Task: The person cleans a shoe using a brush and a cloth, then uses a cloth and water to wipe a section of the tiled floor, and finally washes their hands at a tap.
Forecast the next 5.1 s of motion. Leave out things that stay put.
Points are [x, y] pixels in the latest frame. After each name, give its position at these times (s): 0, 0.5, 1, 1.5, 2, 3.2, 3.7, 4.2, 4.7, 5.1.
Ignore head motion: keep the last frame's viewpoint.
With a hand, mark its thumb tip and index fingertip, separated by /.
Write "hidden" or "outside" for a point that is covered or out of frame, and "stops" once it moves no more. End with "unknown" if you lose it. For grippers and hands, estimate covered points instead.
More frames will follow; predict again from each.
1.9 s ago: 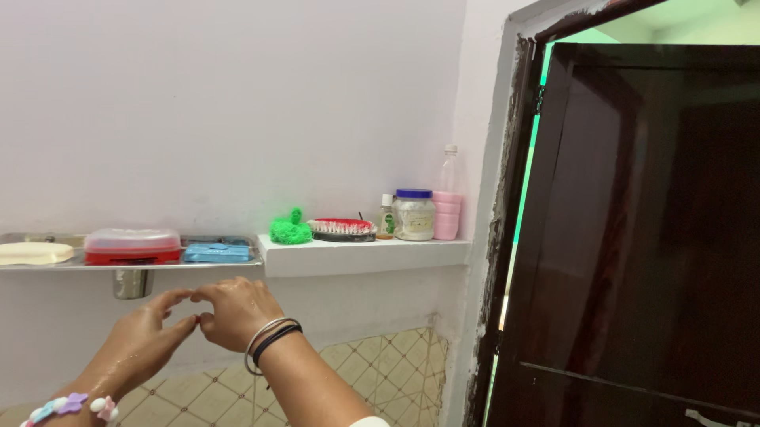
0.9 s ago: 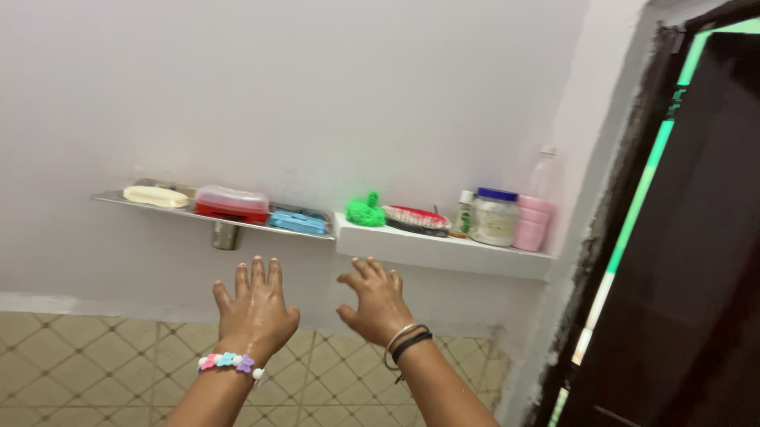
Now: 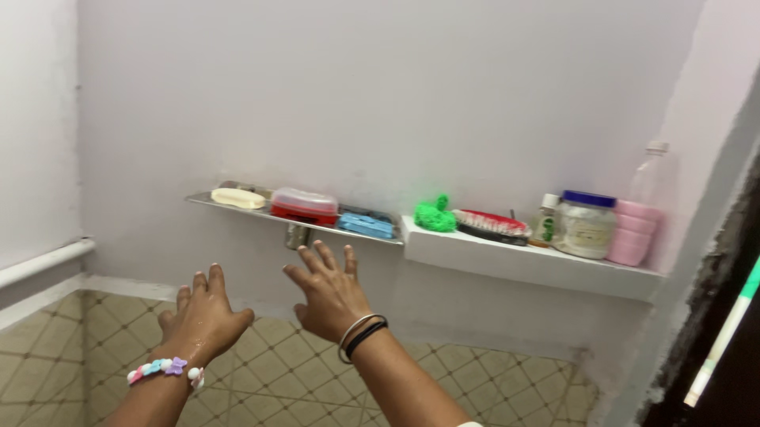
left hand: [246, 319]/[212, 267] [230, 287]/[217, 234] [254, 271]/[251, 218] [261, 272]/[261, 221] [249, 268]/[248, 221] [473, 312]/[477, 256] [576, 331]/[596, 278] [611, 340]/[638, 293] [500, 326]/[505, 271] [387, 326]/[407, 267]
right hand: [302, 312]/[285, 270] [284, 282]/[277, 237] [296, 279]/[301, 228] [299, 275]/[305, 227] [264, 276]/[272, 231] [514, 312]/[533, 264] [622, 328]/[655, 283] [626, 334]/[663, 294] [504, 327]/[529, 274] [401, 331]/[418, 271]

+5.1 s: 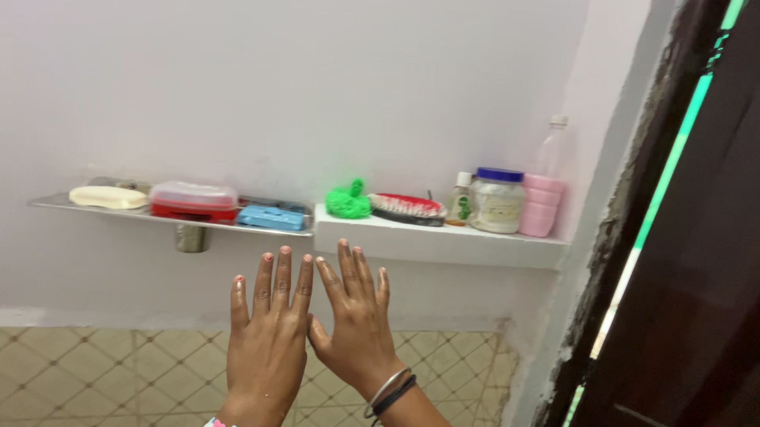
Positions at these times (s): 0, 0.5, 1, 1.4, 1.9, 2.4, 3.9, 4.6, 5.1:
left hand: [295, 318]/[309, 255] [264, 347]/[240, 273] [229, 395]/[229, 331] [297, 375]/[292, 307] [330, 342]/[313, 286] [307, 330]/[292, 288] [339, 309]/[300, 224] [335, 321]/[300, 232] [323, 328]/[287, 239]
right hand: [311, 321]/[321, 257] [272, 348]/[291, 287] [325, 371]/[340, 331] [343, 333]/[351, 302] [357, 338]/[360, 312] [341, 335]/[348, 307] [356, 284]/[414, 212] [356, 297]/[408, 223] [367, 309]/[415, 234]

